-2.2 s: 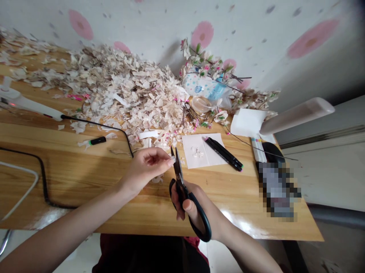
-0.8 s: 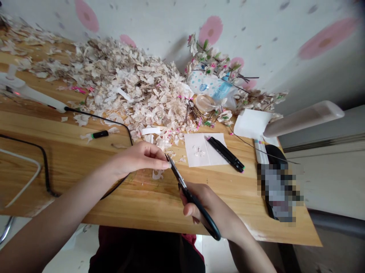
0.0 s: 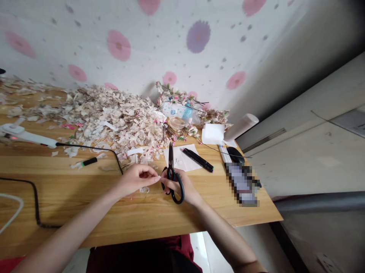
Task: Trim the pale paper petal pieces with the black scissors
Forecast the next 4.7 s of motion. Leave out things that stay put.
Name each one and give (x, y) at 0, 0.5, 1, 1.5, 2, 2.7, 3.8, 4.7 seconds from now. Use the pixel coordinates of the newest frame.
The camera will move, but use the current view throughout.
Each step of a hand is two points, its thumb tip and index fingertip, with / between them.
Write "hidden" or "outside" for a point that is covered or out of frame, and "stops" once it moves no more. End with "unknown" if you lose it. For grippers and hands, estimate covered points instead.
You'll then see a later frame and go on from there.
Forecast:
black scissors: (171, 171) (183, 158) (186, 157) (171, 159) (171, 172) (172, 164) (173, 167) (171, 164)
pale paper petal piece: hidden hidden (142, 162) (154, 165) (158, 169) (156, 170) (159, 171) (160, 171)
left hand: (160, 178)/(158, 181) (143, 157)/(143, 156) (145, 163)/(145, 161) (151, 164)/(151, 166) (153, 169)/(155, 170) (155, 168)/(158, 164) (161, 169)/(159, 162) (162, 174)/(159, 174)
right hand: (159, 178)/(161, 182) (183, 161)/(185, 164) (177, 156)/(179, 159) (160, 161)/(161, 160) (159, 171)/(162, 171) (160, 169)/(164, 169) (160, 170)/(165, 170) (162, 170)/(169, 178)

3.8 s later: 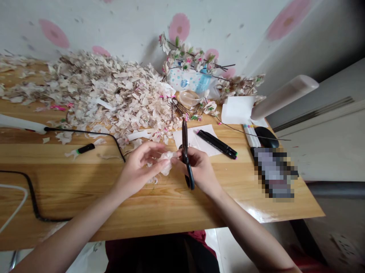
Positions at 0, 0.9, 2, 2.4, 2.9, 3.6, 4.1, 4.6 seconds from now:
black scissors: (186, 155) (183, 152) (176, 159) (176, 161) (181, 159) stops
left hand: (170, 160)/(166, 149) (171, 166)/(168, 165) (152, 157)/(150, 153) (169, 165)/(164, 165) (167, 159)/(163, 163) (167, 161)/(164, 162) (170, 164)/(169, 163) (170, 164)/(167, 166)
right hand: (169, 161)/(176, 159) (171, 161)/(181, 170) (162, 171)/(170, 173) (162, 176)/(169, 172) (163, 168)/(171, 165) (165, 168)/(172, 165) (165, 167)/(172, 166) (165, 166)/(172, 168)

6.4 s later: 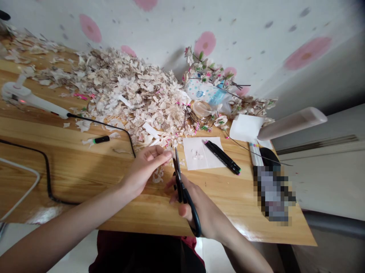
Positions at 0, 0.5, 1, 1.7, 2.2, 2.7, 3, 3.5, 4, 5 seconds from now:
black scissors: (180, 186) (179, 184) (180, 185) (190, 172) (182, 182) (181, 181) (182, 182) (183, 183) stops
left hand: (173, 152)/(165, 161) (173, 153)/(163, 163) (172, 151)/(161, 163) (177, 159)/(170, 158) (176, 158)/(167, 156) (178, 161)/(168, 160) (177, 157)/(168, 156) (171, 153)/(167, 153) (175, 157)/(170, 159) (172, 155)/(167, 154)
right hand: (182, 212)/(170, 190) (188, 208)/(176, 197) (187, 217)/(179, 202) (205, 188)/(183, 193) (190, 202)/(177, 197) (186, 204)/(178, 196) (187, 206)/(181, 198) (183, 207)/(183, 198) (191, 216)/(180, 199) (186, 207)/(188, 199)

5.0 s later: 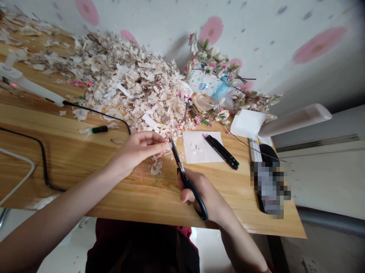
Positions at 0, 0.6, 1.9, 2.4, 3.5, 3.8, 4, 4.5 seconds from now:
black scissors: (184, 176) (183, 179) (192, 161) (194, 157) (184, 169) (180, 175) (178, 176) (178, 173)
pale paper petal piece: (169, 146) (168, 147) (173, 157) (178, 160) (173, 147) stops
left hand: (171, 147)/(166, 146) (171, 148)/(165, 146) (175, 156)/(173, 156) (178, 162)/(176, 164) (175, 148)/(172, 145) (176, 149)/(168, 147) stops
right hand: (183, 198)/(185, 191) (191, 205)/(184, 194) (180, 164)/(184, 172) (177, 161)/(181, 162) (185, 188)/(173, 172) (172, 189)/(170, 177) (172, 192)/(168, 177) (177, 193)/(170, 183)

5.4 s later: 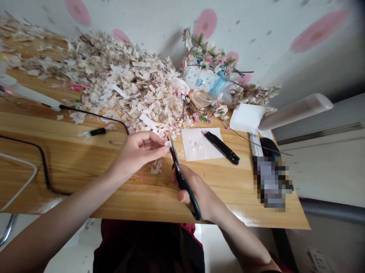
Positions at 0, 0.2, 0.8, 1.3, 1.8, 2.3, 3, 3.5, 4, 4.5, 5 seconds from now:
pale paper petal piece: (168, 145) (168, 145) (168, 144) (166, 142) (167, 144) (167, 149) (164, 149) (165, 148) (164, 150) (162, 153) (162, 154)
left hand: (172, 150)/(164, 146) (171, 150)/(166, 146) (171, 147)/(166, 144) (167, 142)/(162, 141) (170, 144)/(167, 142) (168, 151)/(166, 147) (165, 149)/(163, 147) (168, 147)/(164, 145) (168, 151)/(161, 140) (164, 156)/(160, 141) (165, 157)/(158, 143)
right hand: (181, 197)/(176, 185) (181, 197)/(176, 185) (178, 194)/(175, 183) (174, 188)/(182, 185) (185, 194)/(182, 185) (182, 194)/(186, 186) (176, 190)/(189, 188) (183, 194)/(182, 186) (181, 196)/(181, 188) (181, 199)/(184, 194) (182, 198)/(182, 194)

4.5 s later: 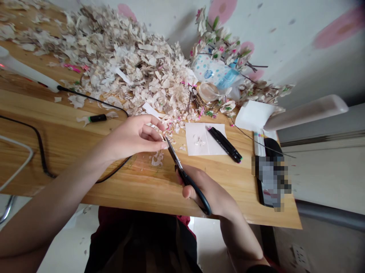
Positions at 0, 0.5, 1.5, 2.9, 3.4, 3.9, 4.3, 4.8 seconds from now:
black scissors: (182, 173) (181, 174) (181, 175) (180, 175) (181, 180) (180, 179) (181, 175) (197, 149)
pale paper petal piece: (165, 144) (166, 145) (163, 150) (161, 151) (162, 152) (161, 153) (161, 152) (178, 151)
left hand: (167, 148)/(164, 132) (168, 149)/(161, 133) (166, 153)/(149, 137) (164, 152)/(149, 136) (163, 154)/(153, 139) (163, 157)/(152, 140) (164, 155)/(152, 139) (181, 151)/(179, 150)
right hand: (185, 193)/(185, 188) (185, 192)/(183, 187) (185, 195)/(184, 189) (180, 196)/(187, 191) (187, 202)/(181, 192) (180, 200)/(185, 195) (174, 190)/(186, 193) (178, 155)/(180, 155)

